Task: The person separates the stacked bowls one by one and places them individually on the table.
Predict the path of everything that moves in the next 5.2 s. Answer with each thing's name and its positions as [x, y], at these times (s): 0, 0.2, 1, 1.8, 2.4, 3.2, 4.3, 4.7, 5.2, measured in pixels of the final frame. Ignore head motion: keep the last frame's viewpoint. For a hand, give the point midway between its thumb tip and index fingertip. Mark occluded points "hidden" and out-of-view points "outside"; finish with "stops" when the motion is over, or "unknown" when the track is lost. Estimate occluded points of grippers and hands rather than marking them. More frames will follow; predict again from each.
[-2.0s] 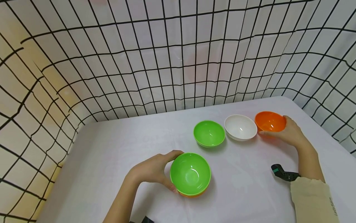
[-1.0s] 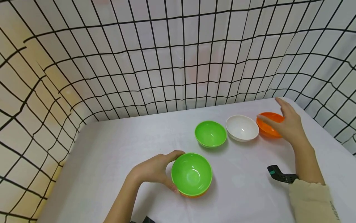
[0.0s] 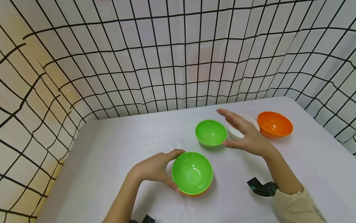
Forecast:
large green bowl: [192, 173] [192, 173] [192, 173] [192, 173] [191, 173] [191, 173] [191, 172] [192, 171] [199, 163]
right hand: [223, 127] [213, 138] [196, 168] stops

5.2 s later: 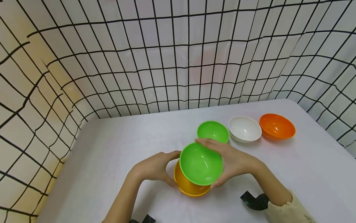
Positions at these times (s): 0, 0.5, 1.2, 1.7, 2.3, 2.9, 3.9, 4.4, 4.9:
large green bowl: [201, 164] [214, 156] [244, 154] [260, 154] [264, 158] stops
right hand: [205, 162] [218, 154] [246, 154] [262, 155] [265, 156] [264, 157] [267, 157] [263, 153] [246, 156]

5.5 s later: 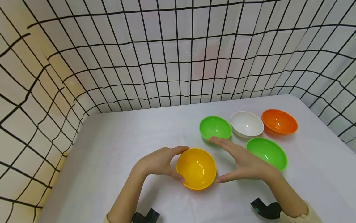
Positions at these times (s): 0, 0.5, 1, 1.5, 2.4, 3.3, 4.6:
yellow bowl: [196, 168] [196, 168] [196, 168] [196, 169] [198, 168] [198, 167] [238, 136]
right hand: [214, 159] [207, 162] [202, 166] [200, 166] [202, 166] [202, 165] [242, 137]

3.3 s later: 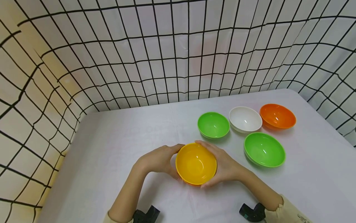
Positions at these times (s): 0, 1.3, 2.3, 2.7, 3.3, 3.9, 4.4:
yellow bowl: [196, 164] [236, 133] [313, 118] [326, 121] [321, 134] [307, 144] [308, 146]
right hand: [200, 162] [240, 133] [317, 117] [329, 119] [323, 132] [309, 141] [310, 143]

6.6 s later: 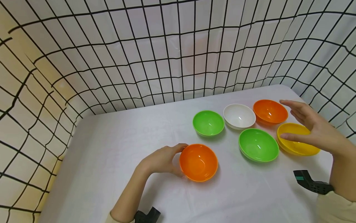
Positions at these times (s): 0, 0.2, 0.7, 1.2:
orange bowl: [199, 162] [201, 162] [207, 160] [215, 156]
left hand: [190, 161] [193, 160] [198, 158] [204, 155]

